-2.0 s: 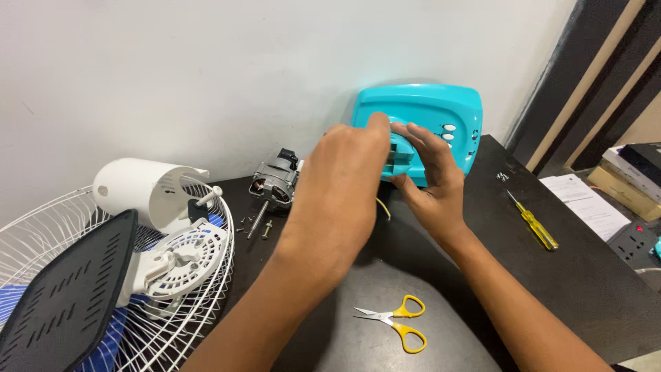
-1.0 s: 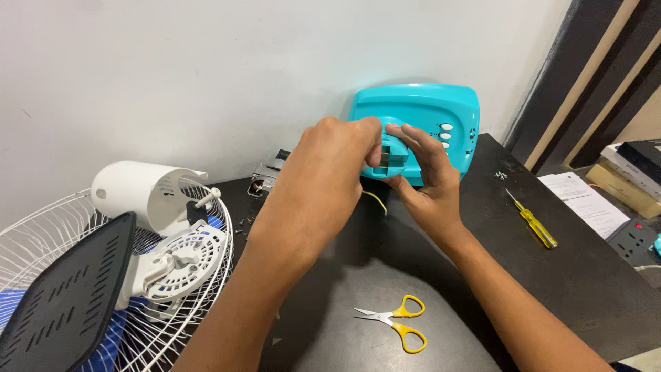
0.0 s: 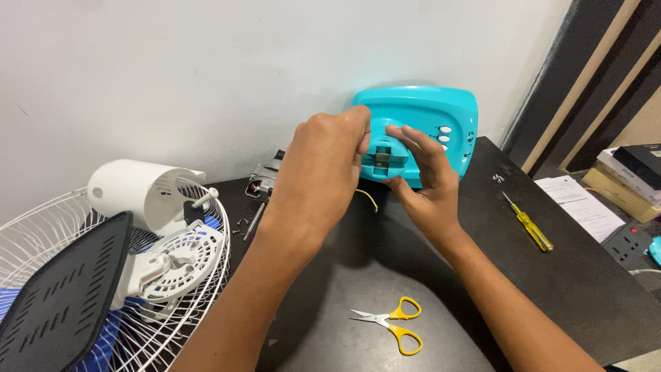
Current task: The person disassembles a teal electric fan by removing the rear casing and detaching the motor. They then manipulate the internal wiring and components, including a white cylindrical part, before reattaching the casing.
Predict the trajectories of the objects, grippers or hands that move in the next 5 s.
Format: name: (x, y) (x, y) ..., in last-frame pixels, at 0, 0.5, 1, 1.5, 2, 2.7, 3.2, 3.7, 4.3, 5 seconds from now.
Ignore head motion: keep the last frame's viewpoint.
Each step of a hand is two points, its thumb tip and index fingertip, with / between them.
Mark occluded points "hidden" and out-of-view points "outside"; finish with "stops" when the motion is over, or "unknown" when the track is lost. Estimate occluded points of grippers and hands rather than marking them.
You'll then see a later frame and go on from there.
teal fan base with neck: (415, 130) (416, 130) (416, 131) (416, 130) (418, 131) (415, 133) (419, 136) (422, 141) stops
bundle of motor wires: (364, 192) (339, 185) (354, 190) (353, 194) (356, 193) (337, 181) (337, 181) (342, 180) (343, 174) (337, 170)
left hand: (350, 146)/(356, 142) (347, 150)/(346, 139) (344, 141)/(348, 140) (347, 147)/(352, 139) (335, 153)/(347, 129) (356, 195)/(354, 128) (336, 205)/(307, 165) (360, 210)/(347, 198) (347, 186)/(339, 185) (342, 173)/(340, 163)
right hand: (382, 175)/(404, 130) (382, 176)/(404, 131) (382, 177)/(404, 130) (383, 177)/(405, 130) (374, 182)/(384, 145) (377, 179)/(390, 139) (380, 176)/(396, 137) stops

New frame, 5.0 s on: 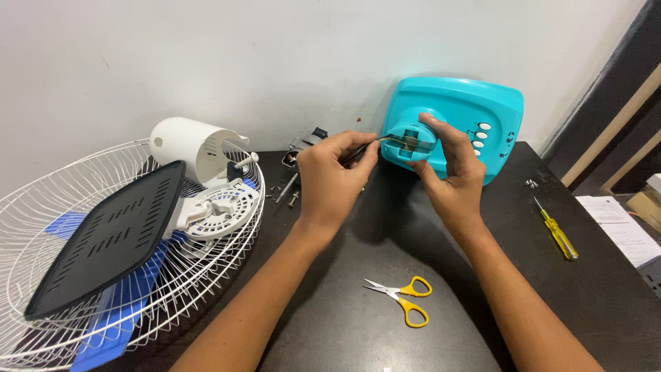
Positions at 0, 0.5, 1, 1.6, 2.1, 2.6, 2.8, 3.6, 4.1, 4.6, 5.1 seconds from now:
teal fan base with neck: (450, 126) (451, 126) (447, 126) (439, 134) (444, 138) (448, 138) (449, 137) (448, 136) (448, 135) (440, 141) (448, 136)
bundle of motor wires: (370, 145) (390, 138) (369, 161) (344, 186) (340, 187) (342, 194) (333, 193) (335, 177) (344, 181) (338, 177) (336, 180)
left hand: (374, 146)/(374, 137) (378, 153)/(384, 139) (359, 164)/(373, 150) (349, 188)/(352, 176) (341, 187)/(344, 160) (355, 210)/(343, 145) (346, 202)/(342, 170) (342, 190)/(342, 195) (344, 198)/(328, 154) (345, 214)/(329, 148) (330, 187)/(339, 187)
right hand: (408, 159)/(429, 122) (407, 159)/(430, 120) (398, 166)/(414, 129) (380, 192)/(389, 151) (375, 202)/(376, 172) (378, 200)/(374, 174) (380, 199)/(378, 172) (378, 200)/(372, 173) (375, 209)/(368, 181) (366, 217)/(355, 193) (374, 202)/(371, 172)

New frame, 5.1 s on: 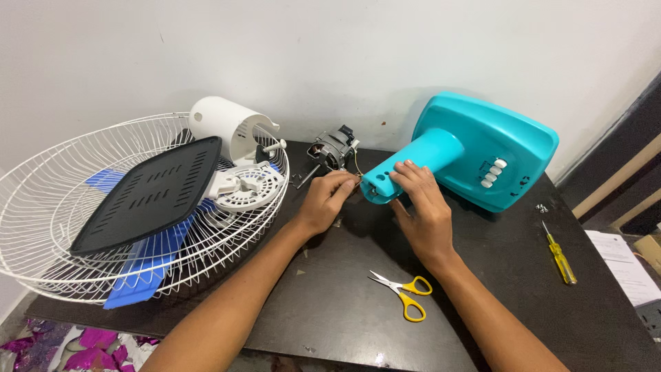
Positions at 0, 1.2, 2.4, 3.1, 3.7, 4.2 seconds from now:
bundle of motor wires: (356, 176) (359, 177) (365, 173) (364, 172) (369, 164) (373, 163)
left hand: (351, 181)/(358, 182) (342, 178)/(355, 162) (343, 190)/(357, 164) (351, 200)/(356, 191) (363, 205)/(373, 193) (362, 200)/(366, 193)
right hand: (389, 200)/(392, 172) (384, 204)/(381, 179) (383, 205)/(379, 182) (382, 212)/(376, 192) (398, 221)/(387, 200) (390, 220)/(381, 199)

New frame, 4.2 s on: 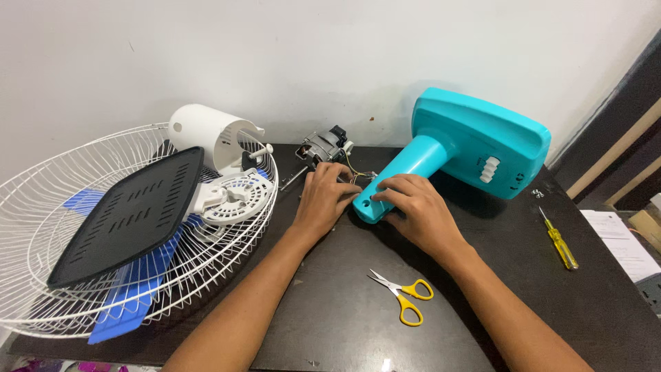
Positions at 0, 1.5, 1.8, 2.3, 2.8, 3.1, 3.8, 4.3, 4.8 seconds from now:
teal fan base with neck: (463, 147) (473, 153) (487, 169) (492, 177) (440, 191) (415, 190) (414, 194) (425, 195) (438, 196)
bundle of motor wires: (357, 177) (333, 179) (342, 181) (367, 167) (367, 167) (367, 167) (367, 167) (396, 136) (469, 217)
left hand: (356, 199)/(359, 192) (371, 210)/(361, 171) (371, 201)/(360, 167) (366, 202)/(357, 174) (371, 207)/(382, 188) (382, 242)/(385, 216) (381, 226)/(383, 214) (394, 229)/(391, 200) (430, 256)/(417, 199)
right hand: (387, 219)/(376, 199) (506, 181)/(546, 140) (508, 200)/(557, 161) (491, 214)/(551, 177) (380, 227)/(440, 178) (368, 248)/(373, 211) (439, 192)/(451, 177) (441, 197)/(446, 191) (448, 203)/(457, 200)

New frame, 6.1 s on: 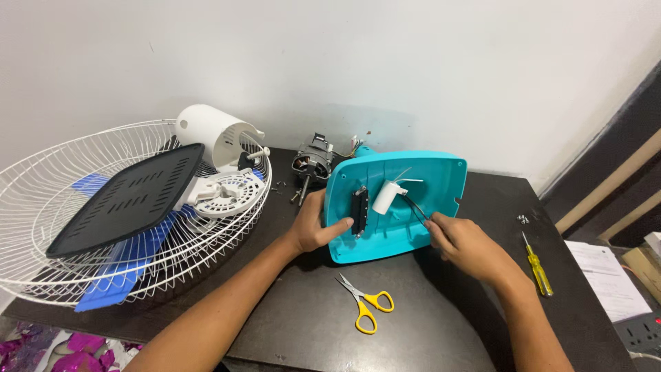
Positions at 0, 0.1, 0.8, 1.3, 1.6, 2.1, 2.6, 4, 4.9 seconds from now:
bundle of motor wires: (415, 209) (416, 205) (427, 202) (416, 210) (417, 216) (419, 230) (414, 245) (415, 246) (432, 254)
left hand: (350, 222)/(351, 198) (349, 207)/(346, 175) (386, 227)/(390, 211) (373, 214)/(390, 199) (361, 213)/(385, 199) outside (302, 360)/(303, 352) (314, 343)/(316, 326) (412, 248)/(410, 242)
right hand: (428, 223)/(436, 238) (427, 221)/(437, 238) (423, 213)/(423, 216) (417, 226)/(426, 224) (419, 224)/(428, 223) (414, 226)/(422, 226) (413, 222)/(421, 221) (415, 221)/(423, 220) (425, 220)/(427, 203)

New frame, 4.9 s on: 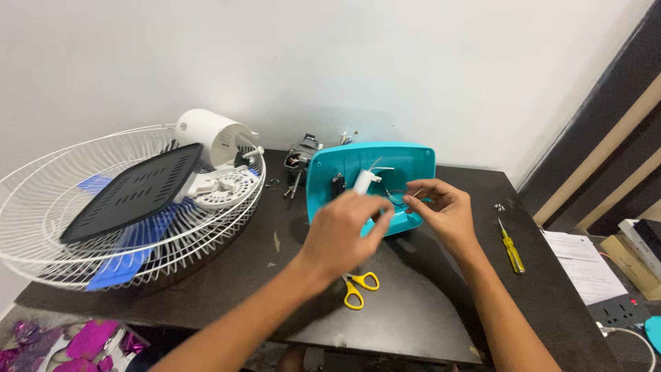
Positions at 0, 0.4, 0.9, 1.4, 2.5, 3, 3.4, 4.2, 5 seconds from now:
bundle of motor wires: (398, 199) (405, 194) (391, 184) (390, 183) (393, 189) stops
left hand: (391, 217)/(390, 212) (393, 178)/(396, 158) (388, 171)/(385, 162) (385, 173)/(382, 166) (391, 189)/(386, 180) (391, 195)/(387, 189) (393, 194)/(386, 185) (392, 190)/(389, 184) (394, 191)/(388, 191)
right hand: (406, 200)/(408, 186) (420, 185)/(426, 164) (410, 183)/(409, 175) (398, 187)/(397, 179) (399, 189)/(397, 178) (401, 193)/(406, 190) (403, 191)/(404, 183) (397, 190)/(395, 178) (402, 196)/(409, 192)

